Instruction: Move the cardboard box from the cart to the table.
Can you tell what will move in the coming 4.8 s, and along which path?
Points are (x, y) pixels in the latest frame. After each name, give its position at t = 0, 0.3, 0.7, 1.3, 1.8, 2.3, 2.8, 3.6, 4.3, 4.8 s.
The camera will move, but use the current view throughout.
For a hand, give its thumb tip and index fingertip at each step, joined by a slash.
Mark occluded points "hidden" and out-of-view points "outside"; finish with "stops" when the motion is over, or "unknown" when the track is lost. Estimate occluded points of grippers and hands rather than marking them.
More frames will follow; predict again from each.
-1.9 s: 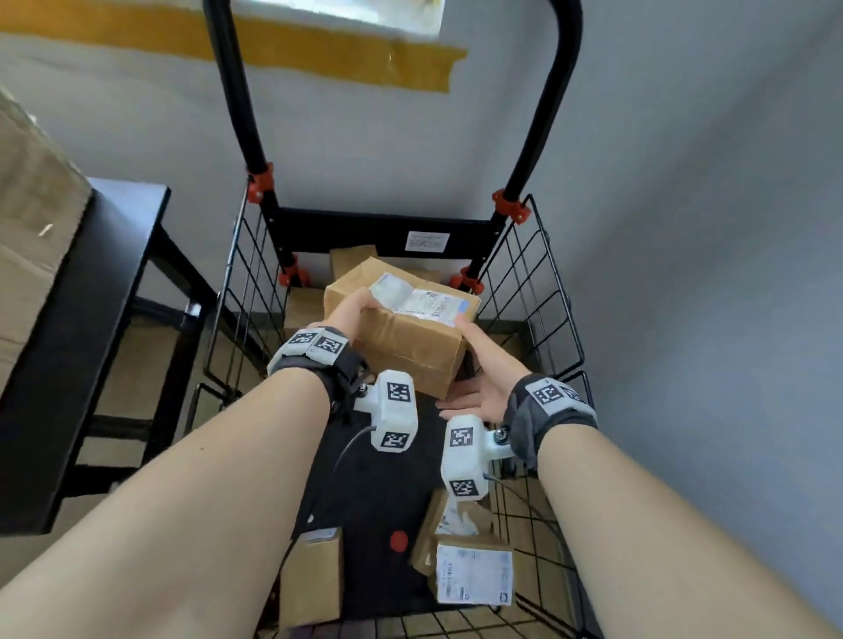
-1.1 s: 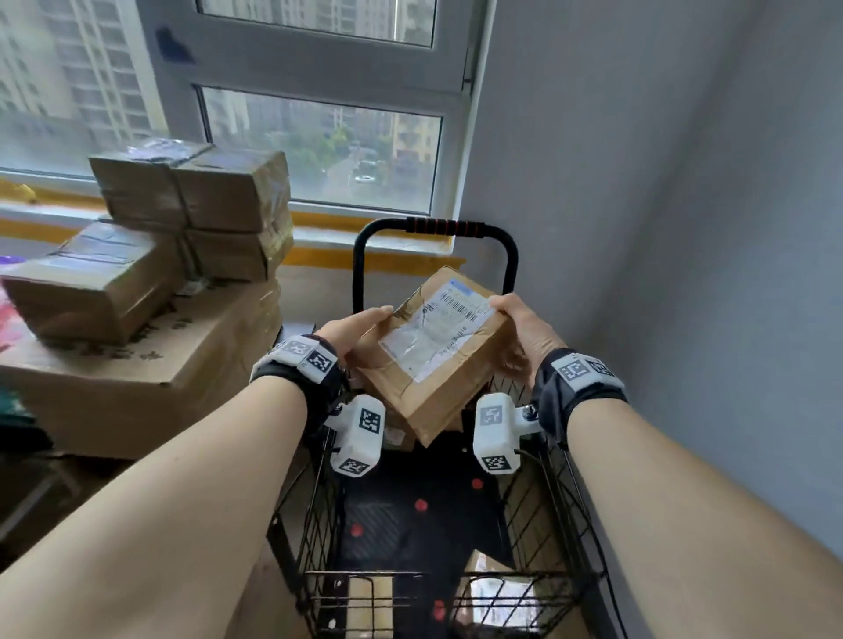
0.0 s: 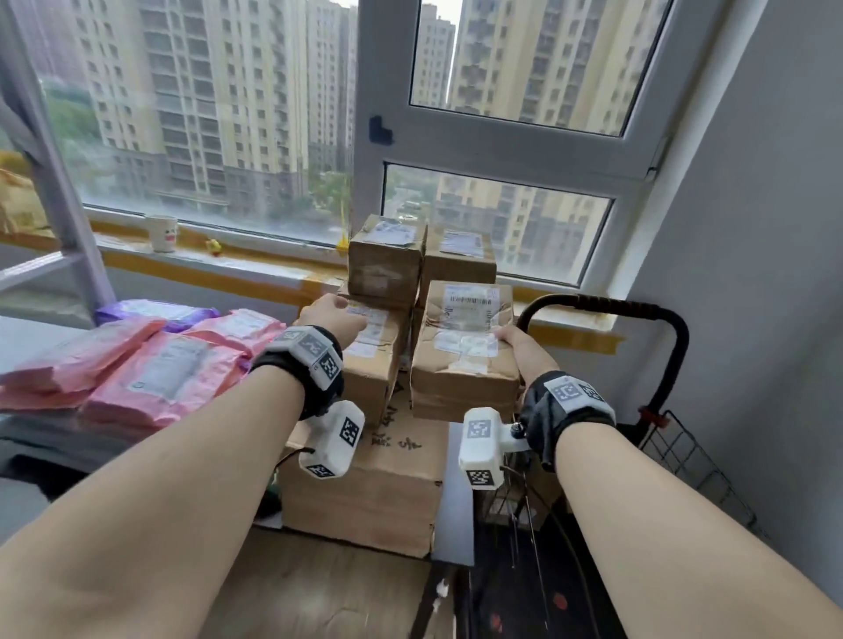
worn cardboard box with white label: (464, 345) (445, 360) (445, 371) (429, 356) stops
left hand: (360, 320)/(345, 304) (352, 331)/(338, 310) (352, 338)/(343, 312) (370, 314)/(357, 285) (507, 332)/(511, 309) (631, 405)/(627, 381) (694, 445)/(682, 423) (562, 446)/(548, 434) (555, 451)/(518, 439) (554, 450)/(524, 434)
right hand: (481, 335)/(486, 352) (459, 344)/(461, 356) (461, 353)/(463, 365) (483, 339)/(489, 349) (551, 343)/(541, 332) (675, 413)/(667, 391) (751, 459)/(731, 443) (624, 470)/(614, 466) (573, 486)/(553, 484) (585, 489)/(571, 482)

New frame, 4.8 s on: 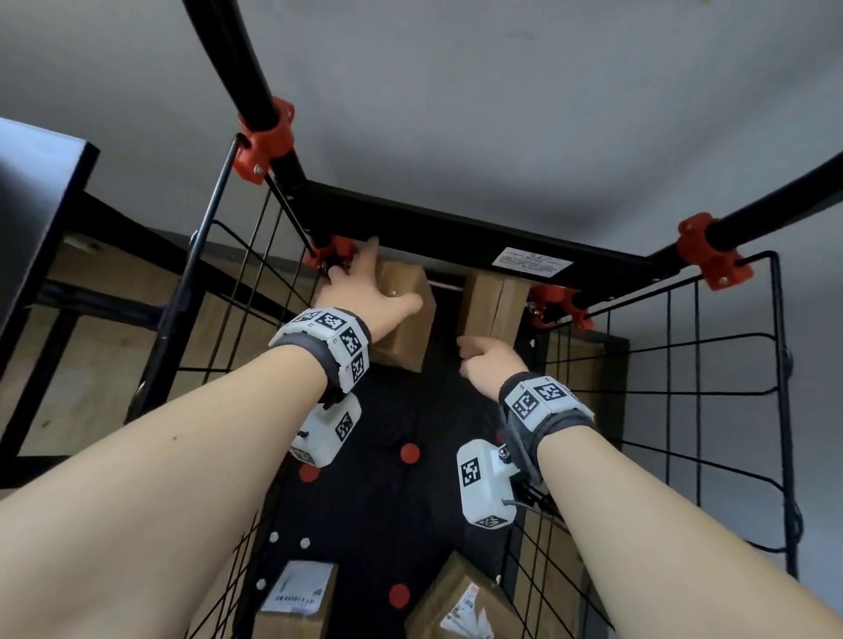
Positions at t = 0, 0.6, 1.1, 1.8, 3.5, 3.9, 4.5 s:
small taped cardboard box: (399, 314) (463, 328) (497, 417) hidden hidden hidden hidden
left hand: (416, 299)/(372, 243) (428, 253)/(404, 308) unknown
right hand: (467, 371)/(458, 340) (540, 440)/(541, 333) unknown

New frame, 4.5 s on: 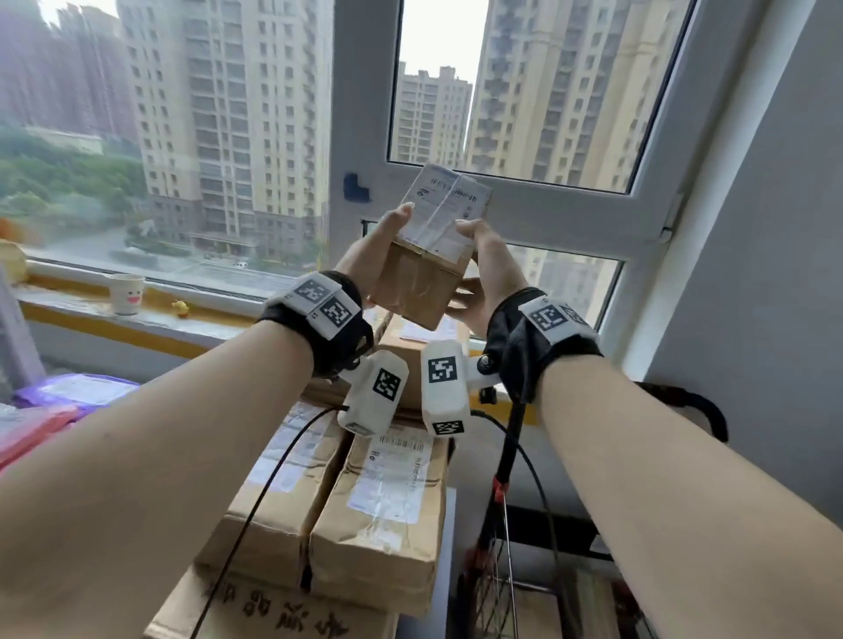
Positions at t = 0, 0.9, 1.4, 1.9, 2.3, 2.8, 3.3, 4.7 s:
small taped cardboard box: (431, 246) (363, 277) stops
wide cardboard box with wrinkled label: (524, 614) (524, 614) (524, 614) (524, 614) (524, 614) (524, 614) (507, 623) (644, 547)
left hand: (407, 206)/(423, 239) (340, 200)/(317, 213) (514, 319)/(515, 288) (648, 480)/(633, 452) (636, 571)/(619, 545) (565, 599)/(554, 568) outside/(532, 585) (632, 513)/(642, 536)
right hand: (447, 229)/(430, 247) (408, 260)/(405, 267) (536, 345)/(531, 320) (682, 505)/(674, 476) (689, 597)/(670, 572) (608, 611)/(595, 591) (570, 637)/(566, 617) (700, 545)/(669, 553)

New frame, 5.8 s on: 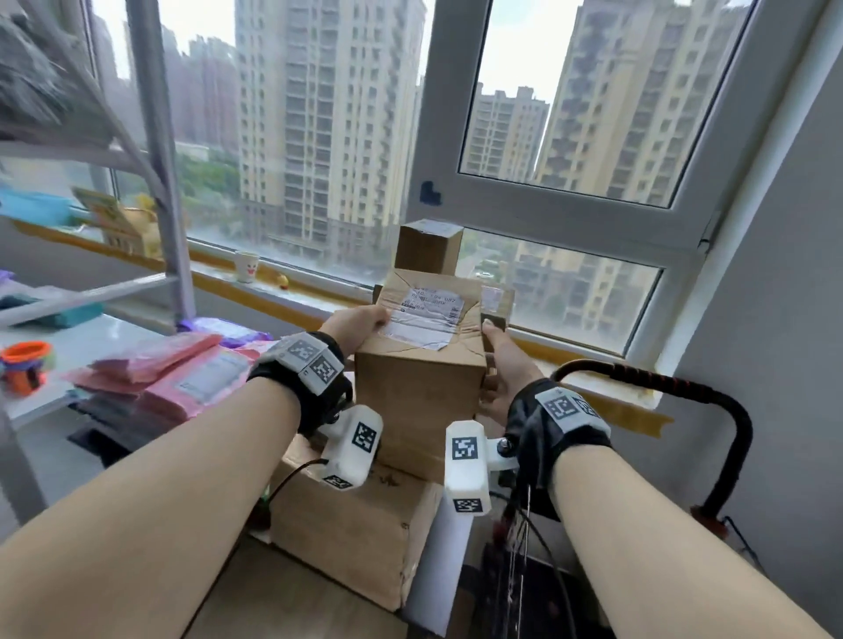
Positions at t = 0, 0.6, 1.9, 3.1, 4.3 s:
wide cardboard box with wrinkled label: (421, 349) (370, 330) (353, 319) stops
left hand: (388, 314)/(388, 330) (343, 307)/(339, 308) (491, 314)/(505, 283) outside outside
right hand: (469, 318)/(459, 350) (411, 317)/(401, 343) (530, 393)/(534, 385) outside outside

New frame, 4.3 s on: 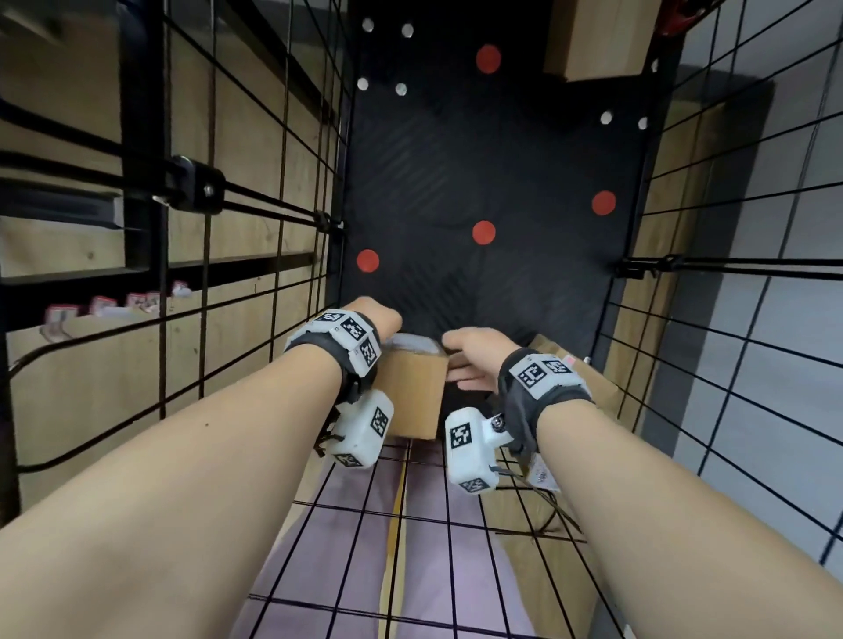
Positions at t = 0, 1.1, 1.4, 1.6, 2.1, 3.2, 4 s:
small cardboard box with long label: (411, 389) (432, 256) (500, 259) (576, 223) hidden hidden hidden
left hand: (394, 321)/(386, 323) (434, 187)/(408, 206) (540, 70)/(448, 140) (741, 36)/(509, 37) unknown
right hand: (444, 343)/(441, 349) (455, 281)/(473, 273) (544, 164)/(521, 227) (687, 71)/(617, 184) unknown

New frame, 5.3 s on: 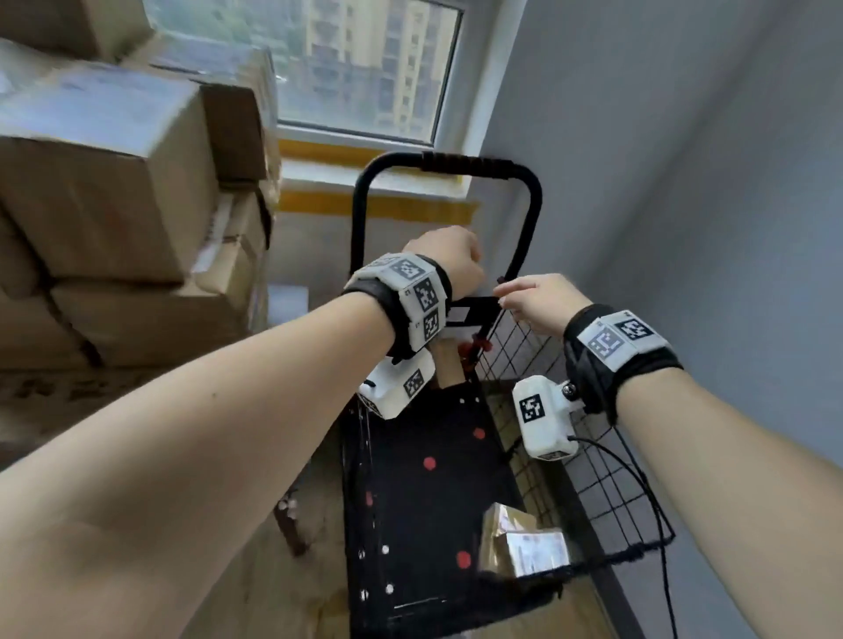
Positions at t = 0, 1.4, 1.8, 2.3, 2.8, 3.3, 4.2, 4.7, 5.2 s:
small cardboard box with center seam: (447, 362) (447, 362) (443, 359) (446, 362) (451, 375) (461, 330) (445, 291) (409, 182) outside
left hand: (479, 268)/(486, 261) (424, 376)/(421, 376) (412, 377)/(408, 383) (411, 382)/(404, 382) (423, 373)/(421, 354) (448, 310)/(445, 327) (438, 253)/(403, 232) (371, 116)/(328, 115) outside
right hand: (502, 304)/(489, 300) (455, 378)/(466, 371) (436, 385)/(462, 361) (446, 372)/(467, 369) (468, 355)/(466, 380) (486, 310)/(475, 336) (462, 217)/(450, 243) (461, 144)/(450, 183) outside

